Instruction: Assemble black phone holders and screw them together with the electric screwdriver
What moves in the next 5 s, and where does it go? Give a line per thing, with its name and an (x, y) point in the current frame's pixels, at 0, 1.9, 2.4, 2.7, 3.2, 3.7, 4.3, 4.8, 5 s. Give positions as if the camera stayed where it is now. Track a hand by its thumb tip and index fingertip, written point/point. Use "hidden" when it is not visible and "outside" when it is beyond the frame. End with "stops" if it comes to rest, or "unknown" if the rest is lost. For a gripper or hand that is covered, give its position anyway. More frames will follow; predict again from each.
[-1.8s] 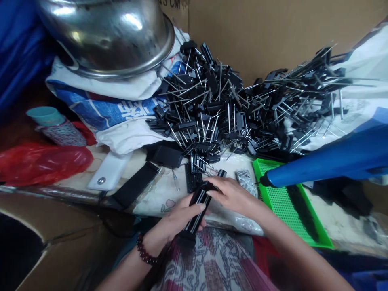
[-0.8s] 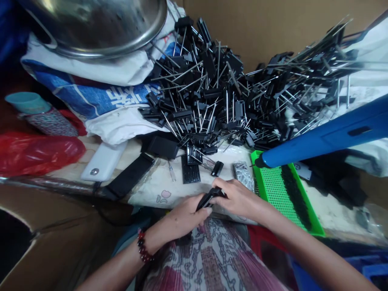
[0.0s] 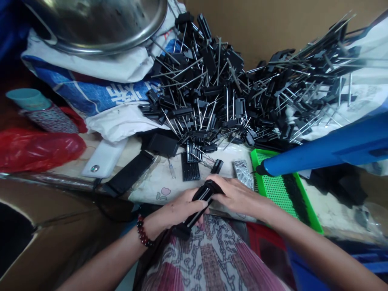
black phone holder body with metal rods: (196, 209) hidden hidden hidden (196, 182) (193, 181) (204, 222) (202, 211) (202, 211)

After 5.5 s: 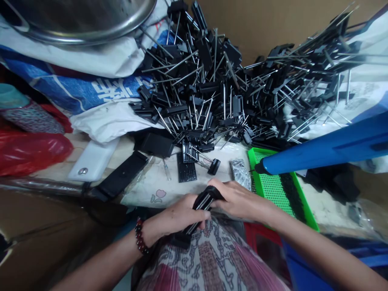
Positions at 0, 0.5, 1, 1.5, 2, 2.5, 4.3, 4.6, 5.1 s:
black phone holder body with metal rods: (197, 214) (192, 211) (190, 211) (193, 215) (201, 204) (202, 193) hidden (205, 196) (199, 195)
black flat cover plate: hidden hidden hidden hidden hidden hidden (322, 191) (287, 191) (216, 191)
left hand: (210, 214)/(209, 222) (209, 203)/(209, 209) (206, 202)/(206, 210) (211, 202)/(209, 209) (217, 197)/(215, 203) (213, 177)/(214, 188) unknown
right hand: (215, 202)/(211, 196) (210, 193)/(198, 183) (207, 192)/(194, 180) (195, 168)/(190, 176) (207, 158)/(200, 167) (286, 177)/(278, 180) (335, 212)/(329, 201) (305, 214)/(298, 195) (219, 204)/(219, 187)

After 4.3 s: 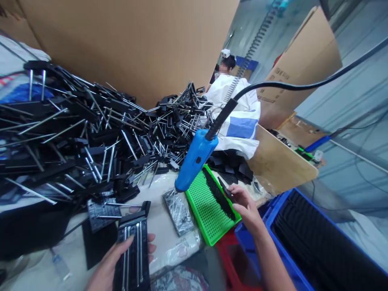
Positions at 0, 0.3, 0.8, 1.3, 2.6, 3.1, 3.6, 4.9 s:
black phone holder body with metal rods: hidden (128, 267) (110, 277) (97, 282) (106, 276) outside outside (101, 275)
black flat cover plate: (226, 189) (200, 207) (137, 252) (130, 250) hidden (149, 243) (151, 240) (152, 234)
right hand: (233, 203)/(232, 194) (213, 221)/(208, 205) (142, 269)/(143, 242) (132, 273)/(133, 243) unknown

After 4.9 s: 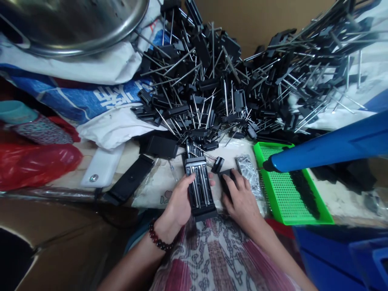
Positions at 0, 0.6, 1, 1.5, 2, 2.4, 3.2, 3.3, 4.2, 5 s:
black phone holder body with metal rods: (201, 189) (203, 186) (203, 180) (204, 182) (204, 184) (204, 187) (212, 198) (214, 200) (214, 189) (215, 197)
black flat cover plate: (227, 183) (227, 185) (207, 185) (207, 187) (206, 187) (206, 191) (213, 200) (215, 203) (214, 192) (215, 199)
left hand: (197, 174)/(208, 170) (198, 172)/(207, 167) (208, 176)/(206, 167) (205, 175)/(205, 168) (204, 176)/(204, 169) (202, 174)/(203, 171) (210, 182)/(211, 175) (212, 185)/(214, 177) (206, 191)/(207, 186) (211, 198)/(209, 202)
right hand: (226, 191)/(223, 175) (225, 194)/(225, 172) (207, 194)/(205, 171) (208, 195)/(210, 173) (205, 194)/(208, 173) (212, 189)/(211, 176) (217, 184)/(215, 188) (218, 183)/(216, 190) (225, 193)/(226, 196) (219, 199)/(222, 203)

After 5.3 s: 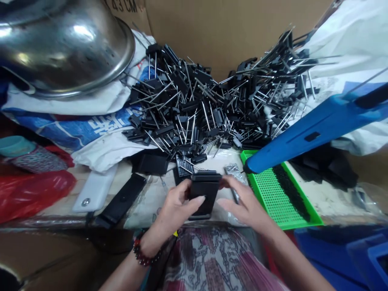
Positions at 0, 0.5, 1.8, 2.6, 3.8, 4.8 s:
black phone holder body with metal rods: (203, 195) (206, 208) (206, 218) (209, 213) (198, 210) (219, 217)
black flat cover plate: (203, 198) (206, 210) (207, 222) (209, 218) (198, 212) (219, 220)
left hand: (204, 195)/(203, 189) (196, 211)/(199, 211) (204, 213)/(204, 215) (209, 210)/(205, 215) (189, 214)/(195, 208) (219, 197)/(222, 199)
right hand: (213, 200)/(211, 184) (215, 208)/(217, 206) (211, 214)/(210, 216) (213, 207)/(210, 210) (212, 208)/(216, 209) (226, 198)/(222, 201)

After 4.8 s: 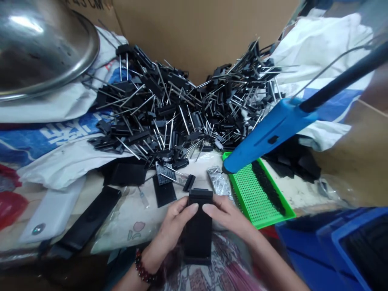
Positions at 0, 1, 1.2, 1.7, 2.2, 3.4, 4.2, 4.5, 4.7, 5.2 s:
black phone holder body with metal rods: (199, 226) (221, 207) stops
blue electric screwdriver: (268, 135) (312, 162) (319, 172) (324, 182) (329, 187) (302, 172) (300, 172) (294, 169) (287, 170) (331, 163)
left hand: (199, 205)/(202, 205) (224, 191)/(218, 195) (225, 193)/(219, 197) (225, 194)/(219, 197) (223, 195)/(218, 199) (224, 194)/(218, 198) (222, 195)/(218, 198) (223, 194)/(219, 198) (223, 193)/(220, 197) (225, 197)/(219, 198)
right hand: (205, 205)/(202, 208) (283, 170)/(281, 158) (289, 179)/(287, 165) (293, 186)/(291, 173) (297, 189)/(295, 176) (270, 180)/(266, 163) (269, 182)/(264, 163) (267, 180)/(259, 163) (257, 188)/(246, 170) (295, 177)/(285, 156)

